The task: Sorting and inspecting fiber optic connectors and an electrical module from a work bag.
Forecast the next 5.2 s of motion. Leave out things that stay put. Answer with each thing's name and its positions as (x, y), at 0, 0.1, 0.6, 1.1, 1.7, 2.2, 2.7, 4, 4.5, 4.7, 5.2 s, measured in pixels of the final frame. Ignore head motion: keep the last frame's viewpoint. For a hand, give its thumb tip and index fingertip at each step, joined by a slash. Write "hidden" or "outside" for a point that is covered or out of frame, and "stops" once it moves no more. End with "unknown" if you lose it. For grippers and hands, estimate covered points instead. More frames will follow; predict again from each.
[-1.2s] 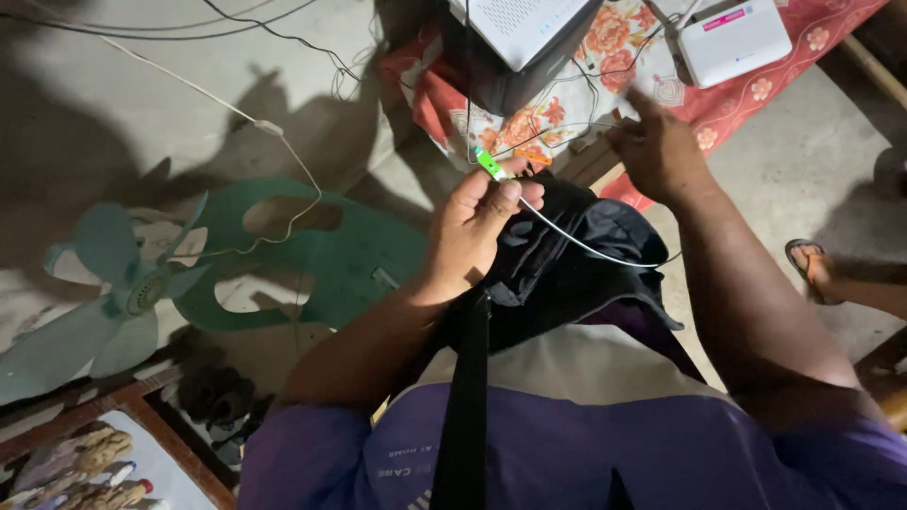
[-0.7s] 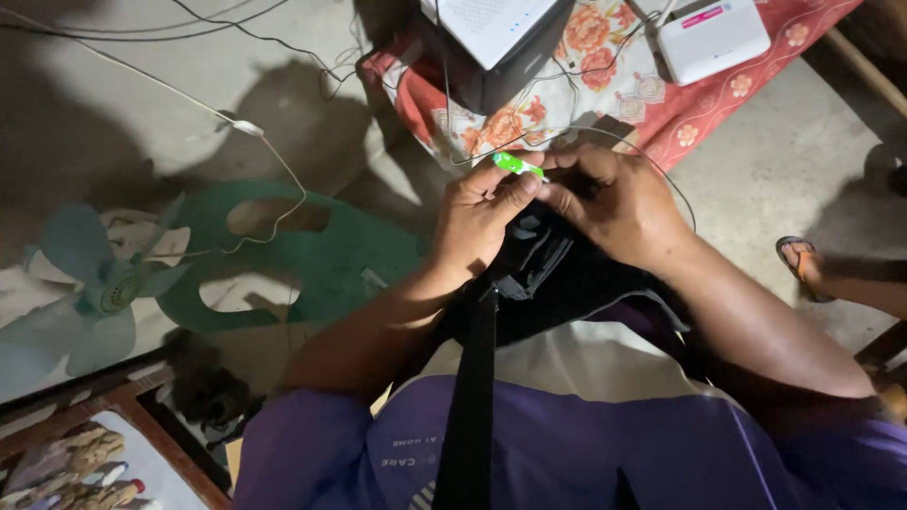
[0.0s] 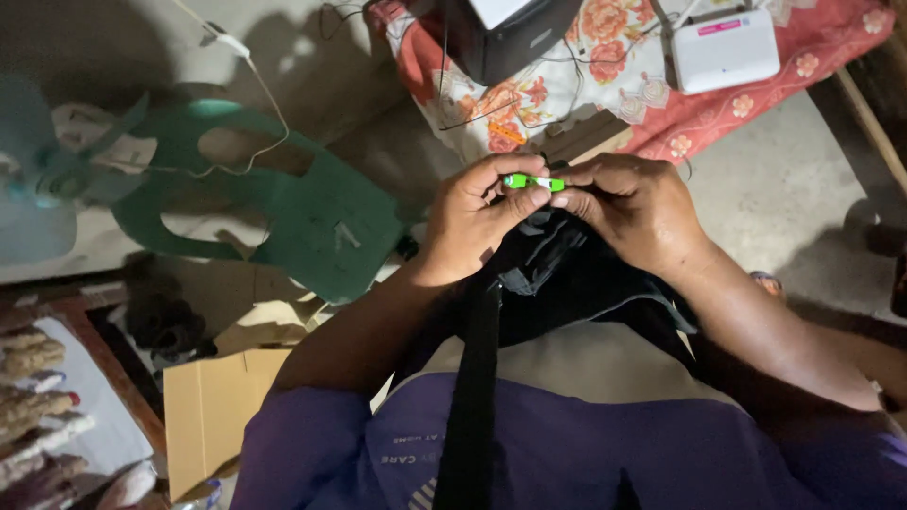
green and white fiber optic connector with cable: (534, 183) (527, 189) (525, 192) (525, 198) (520, 180) (535, 197) (539, 194) (529, 201) stops
left hand: (540, 192)/(540, 164) (538, 200)/(535, 164) (503, 204)/(503, 183) (487, 205)/(490, 197) (406, 161)/(400, 176) (482, 108)/(469, 52) (515, 187)/(530, 168) (517, 194)/(529, 186) (525, 199)/(533, 187) stops
right hand: (557, 202)/(563, 181) (549, 206)/(553, 186) (539, 208)/(543, 189) (540, 212)/(539, 192) (519, 187)/(526, 170) (527, 198)/(538, 182) (536, 201)/(548, 180) (555, 220)/(566, 207) (559, 223)/(569, 209) (562, 225)/(570, 211) (556, 224)/(559, 211)

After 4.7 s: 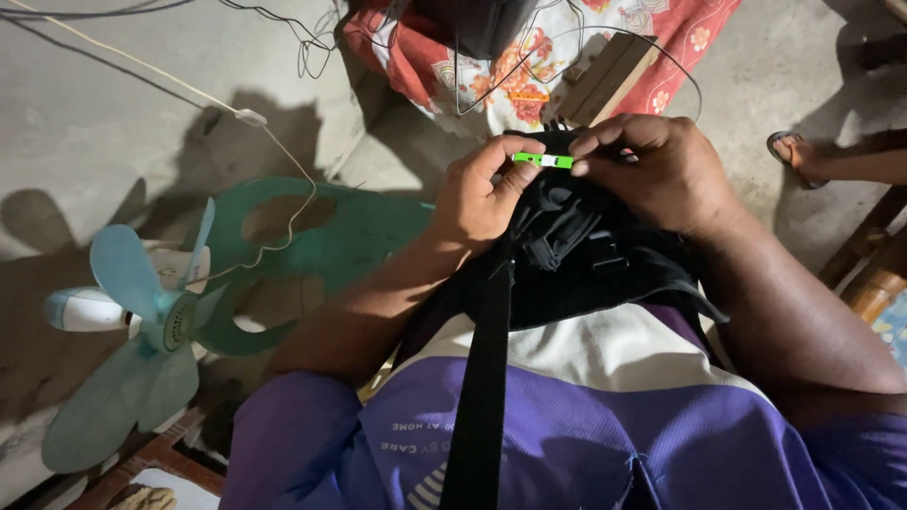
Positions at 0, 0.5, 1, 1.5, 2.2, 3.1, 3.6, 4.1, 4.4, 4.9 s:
green and white fiber optic connector with cable: (544, 160) (542, 163) (543, 167) (572, 109) (555, 70) hidden hidden (476, 107) hidden hidden
left hand: (536, 161)/(537, 148) (535, 167)/(535, 150) (533, 167)/(538, 147) (520, 166)/(512, 114) (496, 148)/(499, 131) (460, 209)/(452, 204) (467, 220)/(471, 218) (463, 210)/(466, 203) (440, 271)/(441, 264) (453, 475)/(455, 462)
right hand: (580, 173)/(583, 156) (573, 175)/(571, 160) (575, 180)/(569, 157) (590, 134)/(589, 112) (572, 81)/(562, 75) (532, 94)/(531, 94) (519, 110)/(515, 105) (610, 129)/(602, 122) (632, 154)/(621, 146) (529, 197)/(512, 200)

